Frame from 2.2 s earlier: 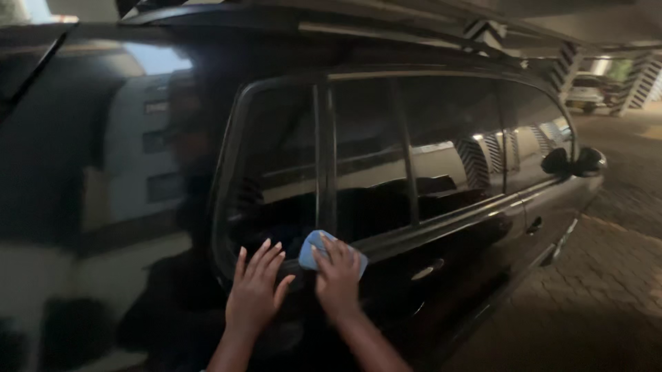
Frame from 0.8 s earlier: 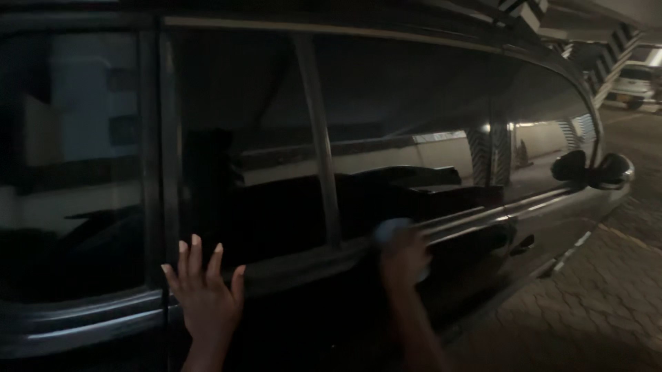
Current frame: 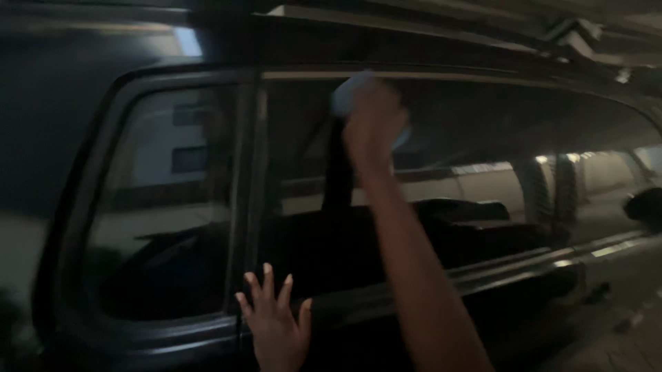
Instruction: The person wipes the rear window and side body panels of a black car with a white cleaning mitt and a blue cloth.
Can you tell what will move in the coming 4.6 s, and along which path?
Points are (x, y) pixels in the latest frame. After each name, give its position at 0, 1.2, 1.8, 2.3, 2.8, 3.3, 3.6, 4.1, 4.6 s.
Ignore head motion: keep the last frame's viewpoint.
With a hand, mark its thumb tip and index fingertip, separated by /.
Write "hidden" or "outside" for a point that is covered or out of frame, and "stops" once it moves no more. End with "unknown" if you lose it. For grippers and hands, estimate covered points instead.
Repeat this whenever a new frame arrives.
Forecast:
blue cloth: (367, 109) (278, 295) (381, 269) (330, 91) (368, 250) (354, 157) (361, 111) (384, 108) (457, 181)
left hand: (303, 298)/(283, 276) (265, 323)/(238, 295) (316, 294)/(296, 266) (320, 232)/(312, 221) (329, 229)/(321, 221) (334, 234)/(323, 220) (344, 237)/(326, 217) stops
right hand: (365, 99)/(357, 85) (256, 318)/(249, 300) (369, 269)/(384, 247) (319, 93)/(316, 65) (356, 254)/(362, 235) (352, 169)/(343, 145) (362, 117)/(358, 106) (383, 108)/(383, 101) (443, 180)/(451, 167)

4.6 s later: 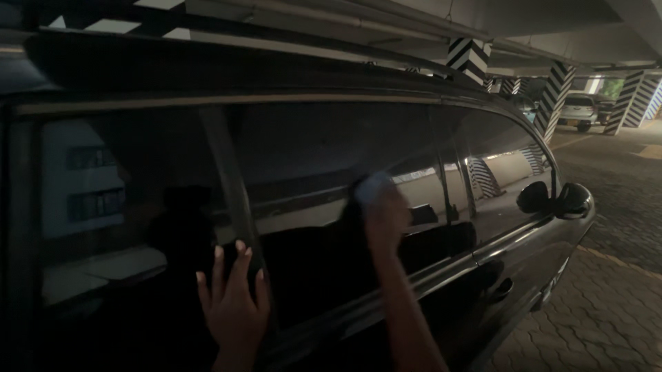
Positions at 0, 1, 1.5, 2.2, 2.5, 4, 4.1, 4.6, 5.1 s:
blue cloth: (381, 198) (352, 200) (334, 265) (325, 281) (393, 240) (283, 229) (270, 198) (382, 115) (389, 111)
left hand: (260, 273)/(246, 253) (247, 277)/(238, 258) (244, 279)/(232, 260) (258, 271)/(231, 257) (243, 271)/(220, 256) (235, 272)/(218, 259) (234, 270)/(218, 258) (225, 252)/(209, 245) (291, 193)/(273, 176)
right hand: (368, 198)/(374, 185) (340, 197)/(345, 180) (323, 266)/(328, 249) (329, 277)/(336, 259) (382, 239)/(386, 229) (276, 228)/(288, 211) (257, 210)/(250, 184) (374, 115)/(381, 99) (378, 109)/(389, 93)

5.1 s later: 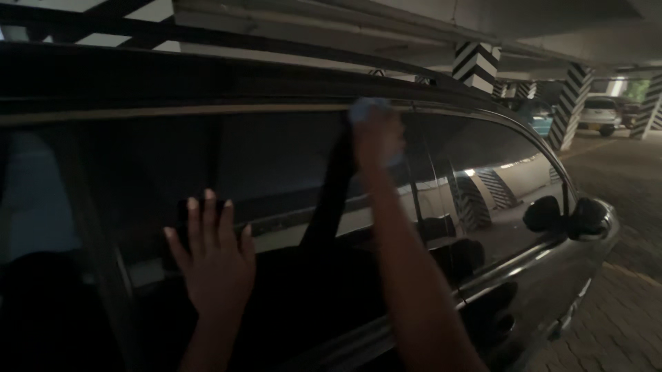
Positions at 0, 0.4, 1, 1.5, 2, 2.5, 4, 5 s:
blue cloth: (374, 128) (229, 118) (402, 90) (210, 79) (380, 99) (415, 214) outside outside
left hand: (246, 228)/(224, 208) (252, 223)/(223, 201) (256, 216)/(220, 194) (253, 220)/(211, 197) (246, 222)/(205, 197) (278, 282)/(245, 253) outside outside
right hand: (361, 126)/(374, 109) (211, 143)/(202, 103) (389, 78)/(394, 70) (181, 79)/(181, 46) (358, 106)/(375, 77) (406, 225)/(419, 200) outside outside

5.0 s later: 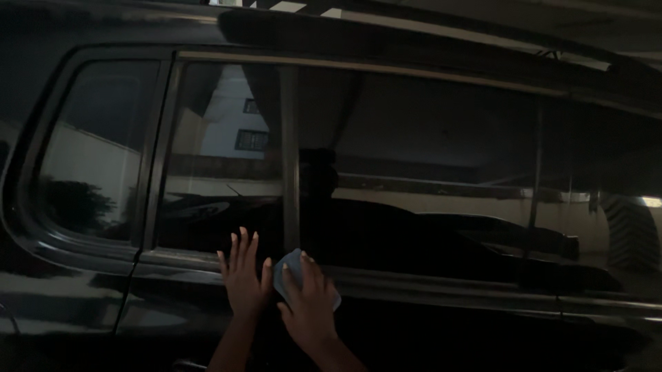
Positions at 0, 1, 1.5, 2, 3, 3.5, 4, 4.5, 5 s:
blue cloth: (304, 282) (343, 197) (319, 209) (430, 201) (437, 247) (403, 162) (465, 220) (335, 153) (445, 176)
left hand: (268, 258)/(254, 235) (263, 255)/(246, 235) (263, 255)/(247, 236) (301, 224)/(281, 202) (312, 227)/(290, 205) (310, 226)/(288, 204) (307, 226)/(284, 203) (308, 225)/(286, 201) (299, 226)/(275, 202)
right hand: (281, 305)/(287, 268) (327, 206)/(340, 179) (311, 221)/(303, 197) (420, 200)/(436, 181) (431, 239)/(448, 227) (399, 158)/(398, 140) (457, 215)/(477, 205) (325, 161)/(321, 134) (431, 171)/(454, 144)

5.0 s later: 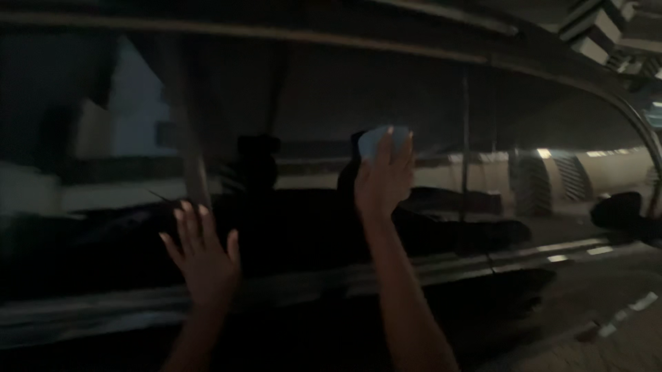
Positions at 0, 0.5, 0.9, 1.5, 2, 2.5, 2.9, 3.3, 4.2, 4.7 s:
blue cloth: (385, 155) (293, 266) (345, 309) (289, 348) (322, 339) outside outside (274, 351) (453, 323) (484, 322)
left hand: (235, 231)/(200, 207) (238, 272)/(202, 249) (234, 339)/(215, 314) (245, 347)/(231, 318) outside/(160, 364) outside outside outside outside outside
right hand: (370, 151)/(390, 120) (275, 288)/(287, 252) (336, 317)/(342, 300) (275, 358)/(285, 340) (301, 346)/(327, 323) outside outside (263, 368)/(261, 341) (443, 325)/(458, 302) (476, 326)/(502, 301)

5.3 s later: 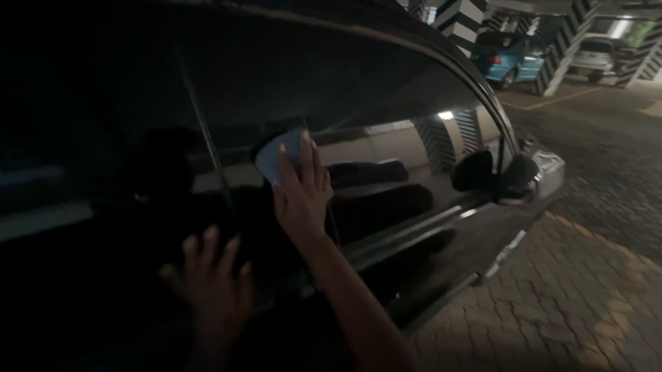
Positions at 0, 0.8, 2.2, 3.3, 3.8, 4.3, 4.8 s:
blue cloth: (291, 163) (279, 96) (348, 117) (405, 166) (367, 171) (366, 195) (400, 123)
left hand: (245, 266)/(231, 243) (244, 129)/(234, 111) (276, 122)/(256, 104) (295, 136)/(266, 114) (330, 162)/(314, 143) (332, 180)/(306, 158) (354, 143)/(341, 126)
right hand: (285, 176)/(284, 149) (271, 107)/(262, 82) (339, 123)/(343, 110) (396, 166)/(410, 157) (358, 177)/(368, 161) (367, 193)/(376, 183) (389, 130)/(401, 110)

